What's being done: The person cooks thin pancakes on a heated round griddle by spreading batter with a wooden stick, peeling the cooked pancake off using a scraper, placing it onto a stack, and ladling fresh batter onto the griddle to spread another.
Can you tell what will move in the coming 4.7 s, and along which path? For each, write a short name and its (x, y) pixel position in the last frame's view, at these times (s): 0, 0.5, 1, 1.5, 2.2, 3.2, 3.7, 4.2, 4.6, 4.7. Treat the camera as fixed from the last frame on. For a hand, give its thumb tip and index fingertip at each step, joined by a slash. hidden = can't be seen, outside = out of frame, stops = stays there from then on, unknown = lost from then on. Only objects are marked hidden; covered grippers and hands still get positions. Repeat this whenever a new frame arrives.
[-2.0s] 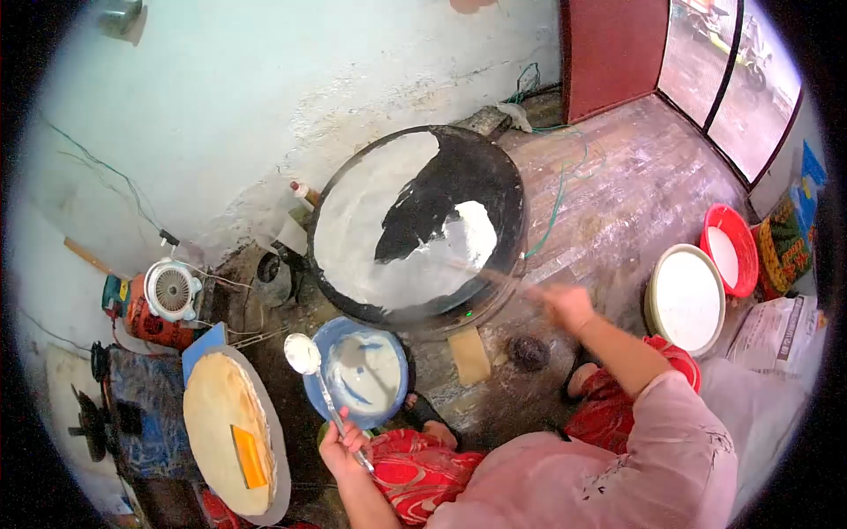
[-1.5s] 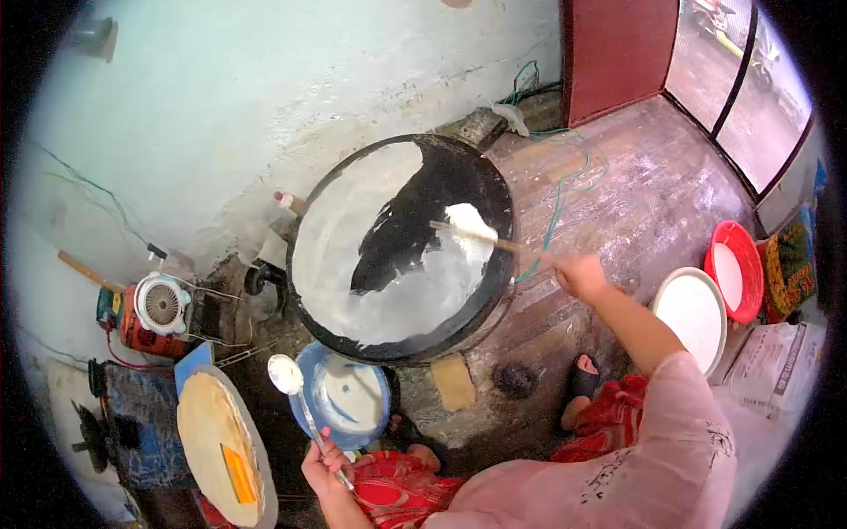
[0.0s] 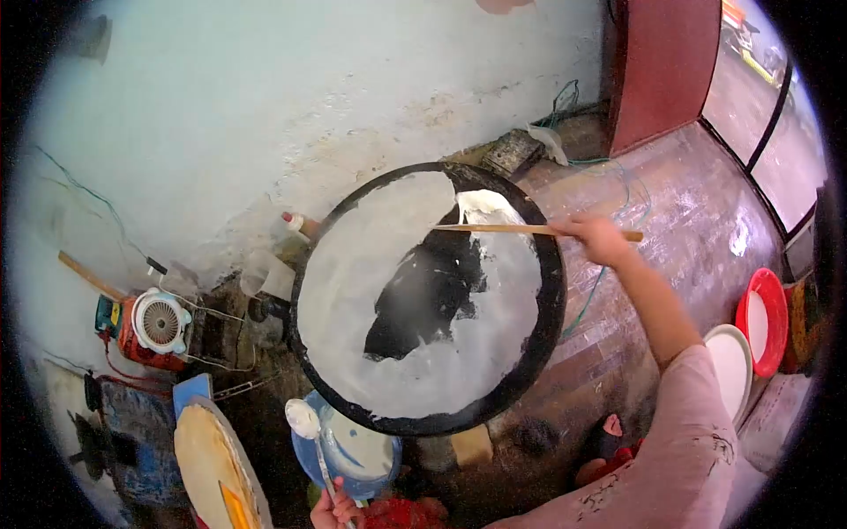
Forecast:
wooden spreading stick: (535, 230) (513, 202) (528, 260) (530, 267) (492, 289) (461, 377) (438, 387) (475, 347) (501, 335) (487, 355)
metal ladle: (319, 458) (316, 458) (312, 477) (305, 489) (299, 489) (300, 502) (299, 505) (300, 500) stops
left hand: (321, 489)/(332, 487) (318, 494)/(330, 502) (315, 503)/(329, 495) (311, 515)/(324, 506) (306, 516)/(320, 508) stops
right hand: (582, 234)/(556, 220) (539, 224)/(532, 212) (534, 274)/(527, 264) (549, 287)/(544, 274) (509, 303)/(506, 295) (491, 386)/(481, 371) (477, 416)/(458, 396) (511, 389)/(503, 367) (532, 374)/(524, 354) (523, 388)/(515, 367)

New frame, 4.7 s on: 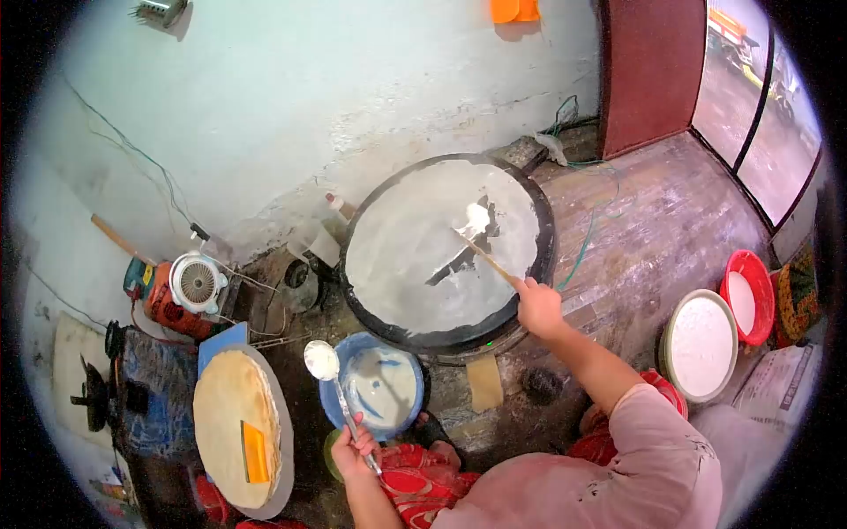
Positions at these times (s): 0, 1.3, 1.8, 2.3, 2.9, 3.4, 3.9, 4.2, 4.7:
wooden spreading stick: (500, 268) (526, 277) (485, 313) (474, 316) (442, 342) (416, 357) (443, 382) (520, 337) (526, 313)
metal ladle: (340, 399) (352, 399) (362, 397) (397, 368) (412, 333) (334, 341) (360, 411) (379, 414) (379, 414)
left hand: (341, 424)/(357, 416) (349, 426)/(366, 417) (358, 431)/(377, 423) (395, 404)/(407, 402) (421, 357)/(433, 364) (325, 395)/(340, 376) (341, 426)/(354, 423) (347, 433)/(349, 434) (362, 371)/(372, 361)
right hand: (528, 296)/(521, 279) (545, 293)/(542, 285) (513, 331)/(509, 322) (494, 341)/(488, 333) (460, 363)/(456, 353) (460, 368)/(458, 357) (485, 412)/(473, 391) (537, 379)/(535, 342) (540, 346)/(540, 320)

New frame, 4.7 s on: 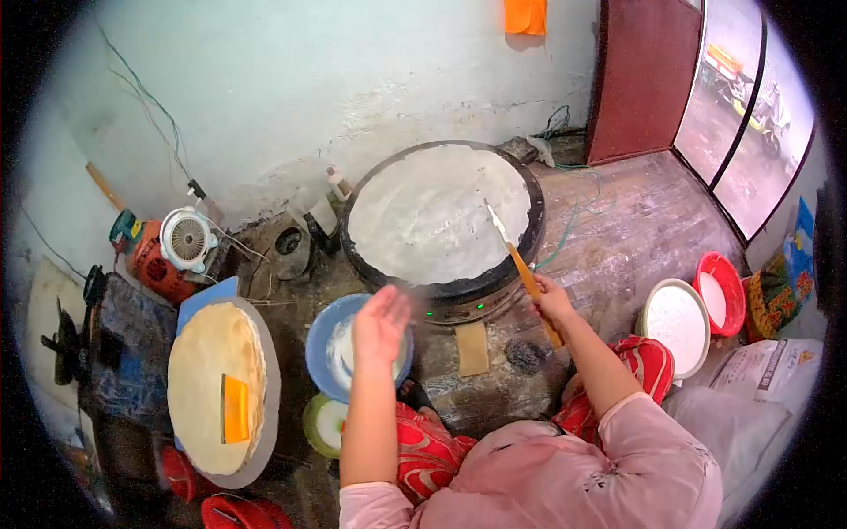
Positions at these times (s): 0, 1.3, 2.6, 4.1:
wooden spreading stick: (521, 267) (492, 278) (415, 228) (468, 224)
left hand: (380, 294)/(388, 288) (413, 301)/(419, 296) stops
right hand: (534, 297)/(533, 276) (526, 314)/(518, 302) (433, 244)/(429, 233) (489, 245)/(483, 239)

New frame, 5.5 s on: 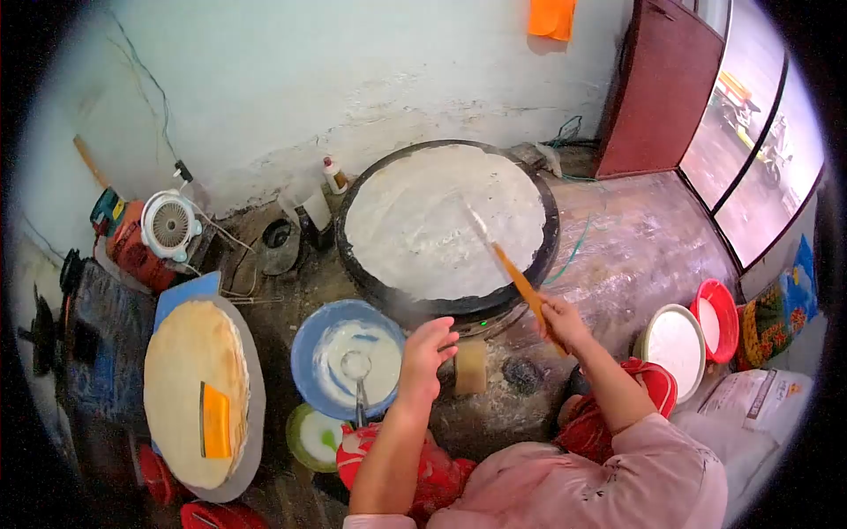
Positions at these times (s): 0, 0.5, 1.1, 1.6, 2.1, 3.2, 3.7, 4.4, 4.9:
wooden spreading stick: (513, 274) (461, 303) (339, 414) (329, 425) (327, 418) (338, 417) (369, 345) (377, 356) (377, 356)
orange scraper: (214, 421) (214, 421) (214, 421) (214, 421) (214, 421) (214, 421) (214, 421) (208, 412) (393, 400)
green plastic spoon: (330, 440) (330, 440) (341, 453) (345, 458) (333, 455) stops
left hand: (440, 327)/(448, 320) (327, 343)/(337, 325) (367, 464)/(345, 457) (360, 471)/(363, 472) (348, 470)/(353, 471) (356, 468)/(350, 465) (305, 456)/(287, 446) (211, 437)/(203, 435) (387, 412)/(377, 394)
right hand: (545, 303)/(537, 294) (518, 363)/(507, 334) (375, 398)/(364, 395) (351, 419)/(352, 412) (346, 412)/(336, 415) (373, 407)/(366, 405) (410, 370)/(398, 347) (460, 399)/(457, 391) (413, 396)/(398, 380)

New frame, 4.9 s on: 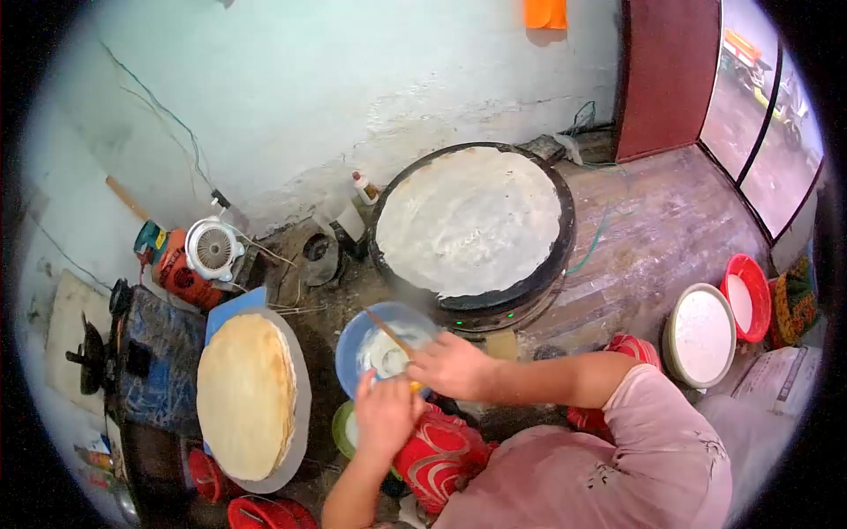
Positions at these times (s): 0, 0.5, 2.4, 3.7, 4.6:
orange scraper: (414, 385) (591, 223) (366, 265) (539, 290) (410, 271)
left hand: (407, 394)/(398, 379) (409, 410)/(389, 393) (385, 343)/(375, 345) (402, 420)/(390, 410) (402, 422)/(390, 409)
right hand: (426, 379)/(412, 365) (593, 219)/(609, 207) (362, 245)/(345, 249) (543, 296)/(557, 277) (432, 283)/(421, 273)

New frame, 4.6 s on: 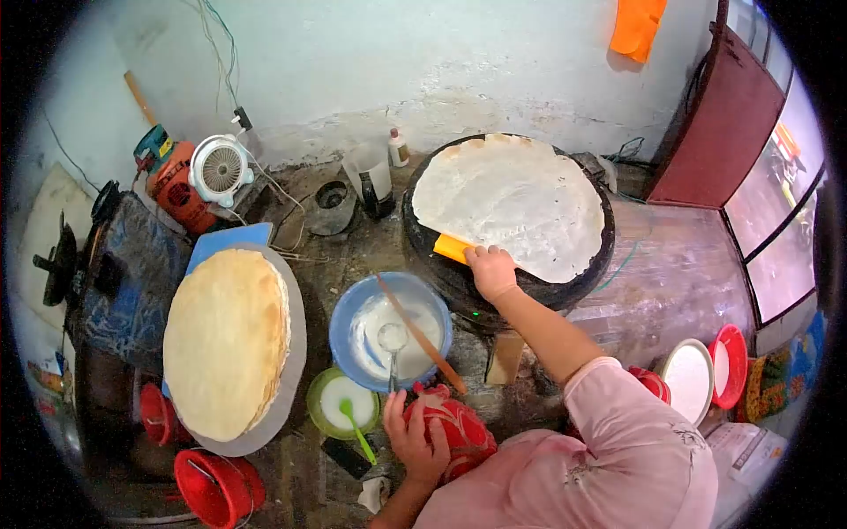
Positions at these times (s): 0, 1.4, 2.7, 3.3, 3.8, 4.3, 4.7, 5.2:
orange scraper: (454, 249) (484, 255) (559, 350) (575, 338) (606, 345) (519, 212) (350, 90) (352, 383)
large thin pancake: (508, 206) (509, 189) (523, 182) (510, 231) (498, 214) (374, 260) (272, 179) (232, 350)
left hand: (434, 419)/(421, 401) (491, 205)/(490, 207) (473, 203)/(480, 192) (469, 291)/(449, 275) (426, 167)/(422, 168) (269, 191)/(275, 187) (134, 178)/(136, 169) (218, 441)/(217, 427)
right hand: (478, 268)/(469, 255) (488, 268)/(479, 259) (586, 365)/(576, 344) (597, 352)/(591, 327) (603, 292)/(609, 251) (517, 146)/(516, 134) (323, 11)/outside (314, 340)/(294, 320)

